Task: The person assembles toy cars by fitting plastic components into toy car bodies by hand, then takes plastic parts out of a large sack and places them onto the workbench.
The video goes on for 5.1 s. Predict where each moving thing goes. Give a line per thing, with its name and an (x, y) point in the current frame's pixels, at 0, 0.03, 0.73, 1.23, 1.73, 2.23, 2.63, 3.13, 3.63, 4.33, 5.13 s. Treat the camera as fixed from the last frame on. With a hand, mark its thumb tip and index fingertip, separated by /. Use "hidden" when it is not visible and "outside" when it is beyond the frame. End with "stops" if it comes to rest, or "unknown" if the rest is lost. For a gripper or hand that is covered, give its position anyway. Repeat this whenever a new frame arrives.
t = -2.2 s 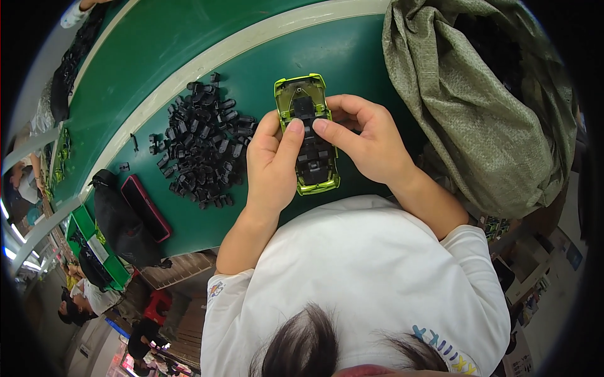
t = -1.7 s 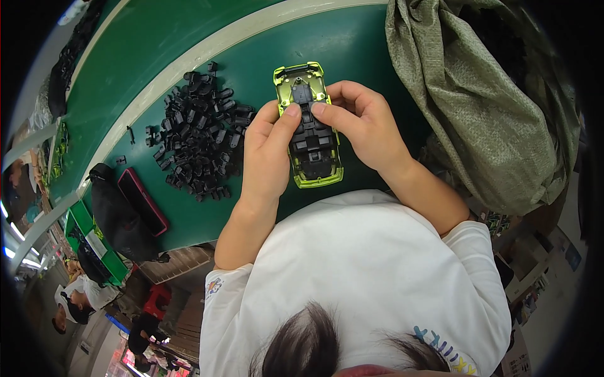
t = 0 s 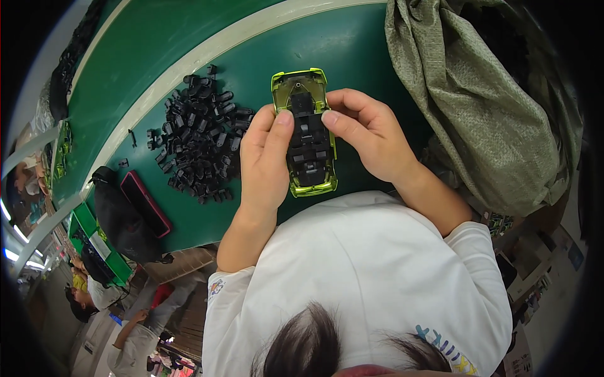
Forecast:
lime green toy car body: (305, 132) (306, 132) (305, 133) (299, 136) (297, 134) (309, 147) (307, 144) (304, 144) (307, 146) (315, 160) (320, 169)
left hand: (281, 113)/(302, 107) (284, 114)/(302, 107) (298, 127)/(298, 107) (217, 107)/(295, 102) (230, 119)/(265, 109) (250, 132)/(289, 121) (228, 114)/(285, 118) (227, 114)/(282, 118) (223, 123)/(285, 121) (312, 175)/(300, 134) (311, 178)/(312, 144)
right hand: (323, 118)/(312, 109) (323, 119)/(312, 109) (321, 126)/(315, 101) (341, 100)/(336, 93) (341, 124)/(341, 92) (327, 134)/(330, 120) (324, 153)/(325, 122) (324, 155)/(320, 122) (328, 156)/(324, 122) (333, 174)/(331, 134) (337, 186)/(322, 146)

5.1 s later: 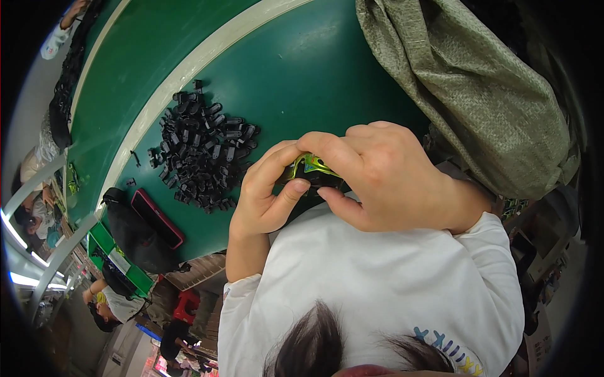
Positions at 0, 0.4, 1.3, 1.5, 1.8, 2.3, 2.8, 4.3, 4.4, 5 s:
lime green toy car body: (313, 172) (310, 166) (313, 159) (317, 164) (318, 170) (317, 151) (316, 154) (164, 8) (168, 6) outside
left hand: (306, 181)/(303, 146) (307, 174)/(299, 145) (292, 168)/(295, 140) (295, 171)/(299, 137) (306, 179)/(306, 143) (303, 155)/(302, 130) (296, 163)/(298, 119) (155, 7)/(155, 7) (157, 5)/(157, 5) (119, 29)/(122, 26)
right hand: (333, 187)/(310, 149) (326, 174)/(311, 155) (324, 174)/(312, 140) (327, 177)/(313, 144) (335, 179)/(312, 147) (330, 162)/(322, 131) (315, 144)/(311, 118) (315, 119)/(319, 111) (316, 119)/(320, 111) (537, 196)/(535, 179)

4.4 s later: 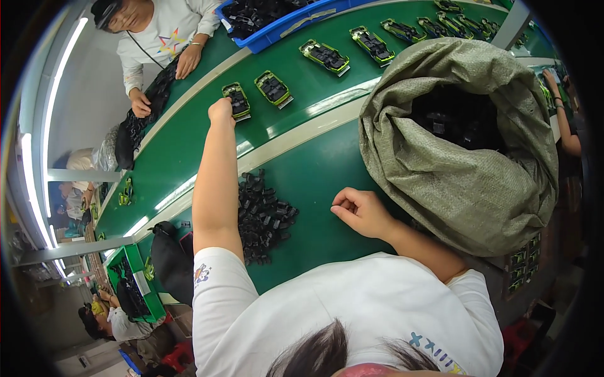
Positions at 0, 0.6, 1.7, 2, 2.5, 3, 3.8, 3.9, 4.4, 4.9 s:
large olive woven sack: (458, 151) (458, 151) (463, 151) (452, 165) stops
bunch of black plastic parts: hidden hidden hidden hidden (463, 131) (466, 137) (468, 141) (473, 142) (516, 145) (529, 128)
left hand: (227, 96)/(227, 95) (209, 114)/(208, 110) (453, 128)/(429, 93) (441, 145)/(427, 93) (454, 166)/(440, 112) (453, 171)/(446, 113) (450, 175)/(452, 109) (447, 166)/(459, 110) (480, 163)/(510, 132) (490, 150)/(513, 106)
right hand: (332, 210)/(335, 204) (470, 231)/(465, 221) (470, 115)/(480, 107) (465, 125)/(475, 109) (462, 149)/(467, 118) (462, 157)/(471, 114) (461, 160)/(466, 123) (465, 164)/(470, 126) (487, 183)/(499, 136) (511, 173)/(508, 113)

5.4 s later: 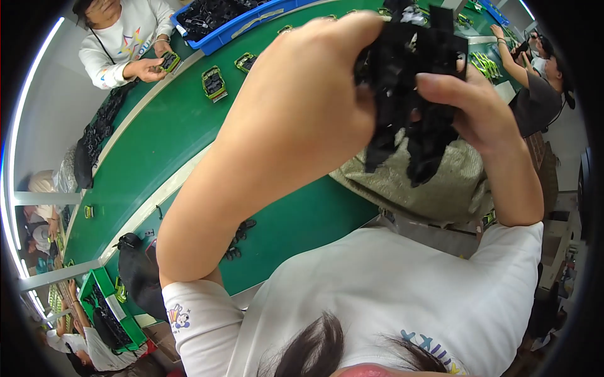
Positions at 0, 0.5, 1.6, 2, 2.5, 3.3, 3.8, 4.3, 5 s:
large olive woven sack: (420, 184) (420, 184) (420, 184) (420, 184) (420, 184) (432, 124) (486, 92) (442, 119) (443, 134)
bunch of black plastic parts: (411, 85) (283, 149) (285, 157) (298, 161) stops
left hand: (356, 88)/(380, 46) (268, 171)/(273, 139) (293, 223)/(284, 177) (270, 201)/(241, 171) (238, 193)/(217, 173) (368, 67)/(359, 59) outside (395, 42)/(396, 39) (415, 144)/(409, 100)
right hand: (423, 80)/(401, 75) (278, 184)/(287, 156) (302, 187)/(308, 150) (304, 191)/(308, 151) (475, 118)/(477, 103) (452, 101)/(460, 86) (522, 100)/(527, 93) (484, 95)/(491, 88) (473, 176)/(474, 149)

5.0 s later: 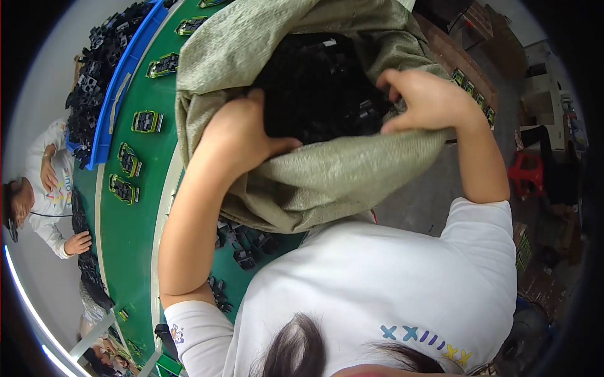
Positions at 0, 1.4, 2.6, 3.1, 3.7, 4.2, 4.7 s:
bunch of black plastic parts: hidden (338, 100) (314, 126) (316, 99) (327, 68) (323, 19) (118, 264)
left hand: (290, 147)/(259, 97) (326, 156)/(301, 84) (302, 162)/(292, 105) (306, 134)/(300, 85) (297, 99)/(290, 43) (241, 12)/outside (101, 280)/(82, 242)
right hand: (393, 125)/(382, 87) (334, 116)/(328, 62) (335, 140)/(301, 94) (325, 114)/(302, 79) (333, 82)/(297, 35) (350, 17)/outside (123, 228)/(101, 176)

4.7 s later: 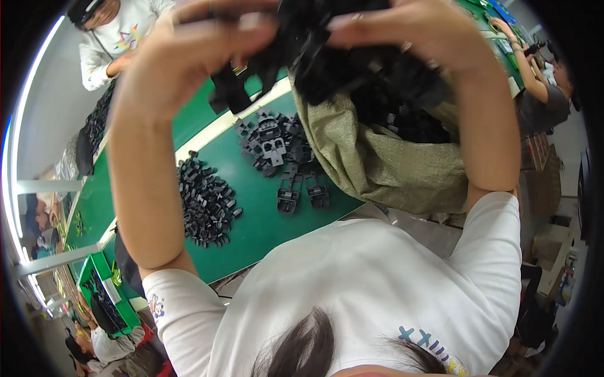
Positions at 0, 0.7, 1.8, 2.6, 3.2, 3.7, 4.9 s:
large olive woven sack: (392, 141) (392, 141) (393, 114) (388, 120) (387, 120) (390, 119) (417, 102)
bunch of black plastic parts: (316, 52) (330, 151) stops
black plastic car interior piece: hidden (323, 132) (341, 124) hidden hidden hidden hidden
handful of black plastic parts: hidden hidden hidden (399, 136) (398, 141) (421, 126) (273, 152)
left hand: (230, 57)/(253, 19) (229, 188)/(238, 165) (317, 141)/(315, 114) (360, 164)/(376, 151) (368, 165)/(370, 159) (367, 170)/(369, 164) (409, 166)/(414, 159)
right hand: (320, 48)/(309, 15) (326, 137)/(319, 111) (370, 77)/(370, 66) (398, 155)/(394, 103) (402, 173)/(390, 117) (420, 148)/(416, 102) (284, 173)/(260, 128)

